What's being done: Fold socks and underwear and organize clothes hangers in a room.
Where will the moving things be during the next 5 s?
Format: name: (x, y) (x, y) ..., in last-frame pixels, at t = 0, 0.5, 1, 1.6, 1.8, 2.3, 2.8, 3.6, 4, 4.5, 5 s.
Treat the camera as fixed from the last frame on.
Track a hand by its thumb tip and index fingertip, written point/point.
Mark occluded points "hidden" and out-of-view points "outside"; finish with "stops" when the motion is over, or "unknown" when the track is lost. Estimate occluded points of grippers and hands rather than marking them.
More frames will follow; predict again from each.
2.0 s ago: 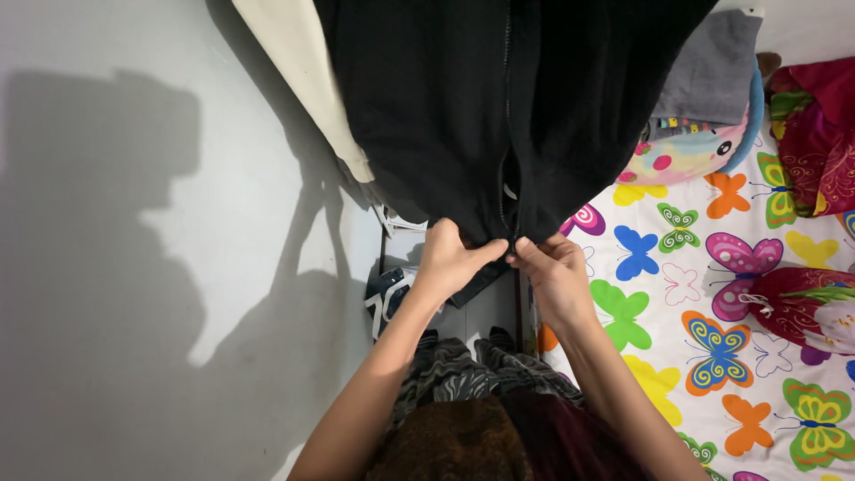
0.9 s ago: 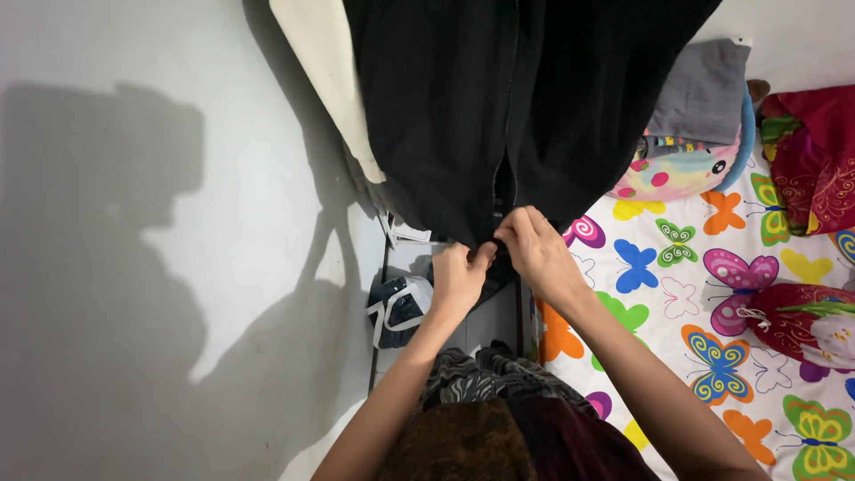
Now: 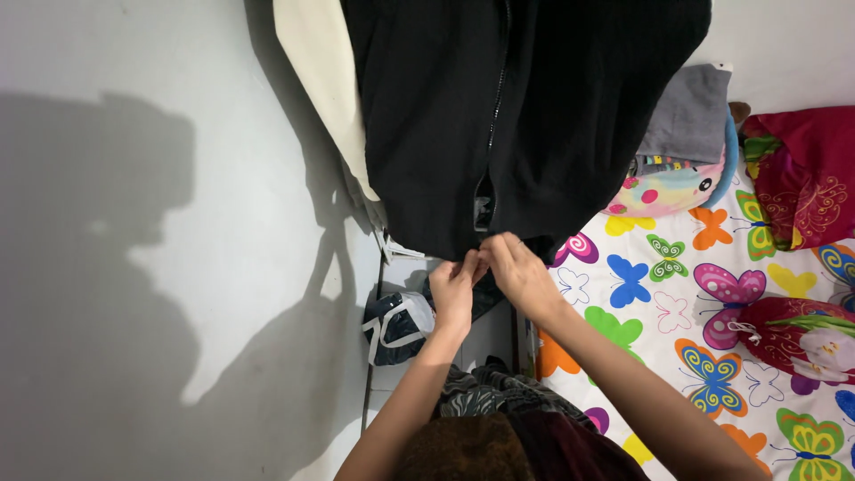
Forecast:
black and cream jacket on a black hanger: (501, 107) (513, 86) (529, 101) (536, 115) (534, 119) (531, 126) (531, 123) (536, 125) (542, 134) (545, 124) (534, 119)
left hand: (474, 252)/(480, 265) (459, 268)/(466, 267) (463, 258)/(466, 266) (470, 262)/(472, 279) (471, 265)/(475, 281) (467, 268)/(473, 285) (470, 268)/(476, 285) (459, 261)/(460, 286) (483, 272)/(484, 289) (484, 272)/(481, 293) (472, 265)/(475, 280)
right hand: (485, 254)/(489, 249) (489, 240)/(475, 215) (491, 231)/(500, 232) (478, 278)/(480, 255) (480, 264)/(484, 257) (475, 275)/(478, 254) (477, 264)/(484, 258) (484, 249)/(487, 245) (501, 255)/(509, 256) (495, 261)/(506, 260) (481, 250)/(486, 252)

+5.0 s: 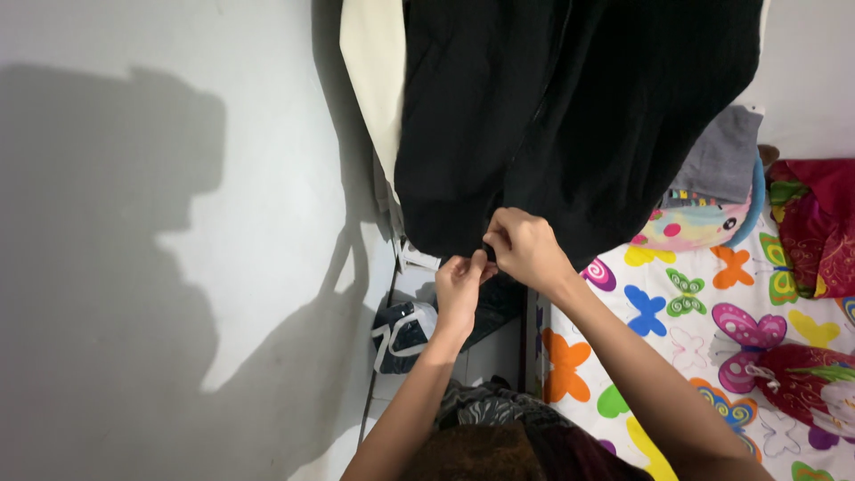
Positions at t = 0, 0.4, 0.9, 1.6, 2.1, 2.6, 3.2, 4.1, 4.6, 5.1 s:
black and cream jacket on a black hanger: (554, 110) (545, 109) (570, 3) (664, 43) outside outside (714, 84) (795, 203) hidden hidden
bunch of dark jackets on hangers: hidden hidden hidden hidden hidden hidden hidden outside (617, 78) (516, 92)
mustard yellow garment on a hanger: hidden hidden hidden hidden hidden hidden hidden outside (695, 111) (633, 7)
left hand: (481, 253)/(483, 269) (481, 252)/(484, 258) (469, 220)/(470, 221) outside outside unknown
right hand: (492, 235)/(498, 238) (493, 244)/(497, 241) (567, 134)/(572, 114) outside outside outside outside outside unknown

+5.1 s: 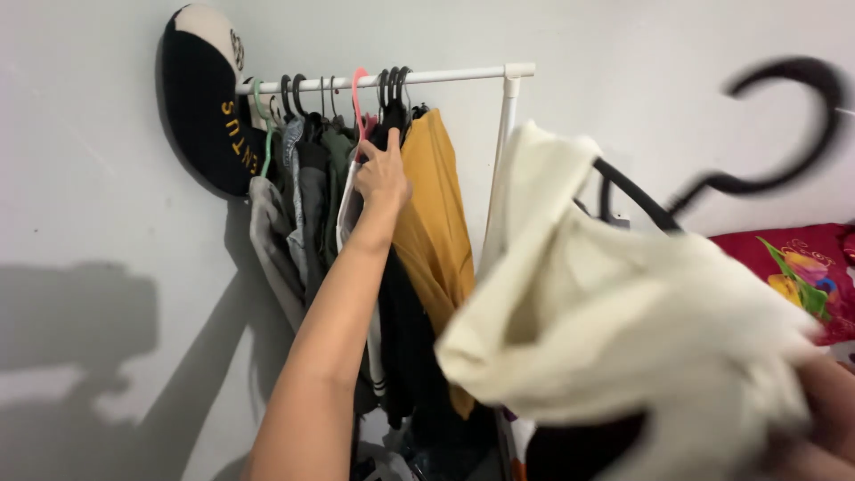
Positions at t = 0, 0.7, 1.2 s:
mustard yellow garment on a hanger: (434, 227) (382, 198) (393, 215)
left hand: (398, 186)/(389, 129) (365, 200)/(345, 146) (388, 200)/(354, 146)

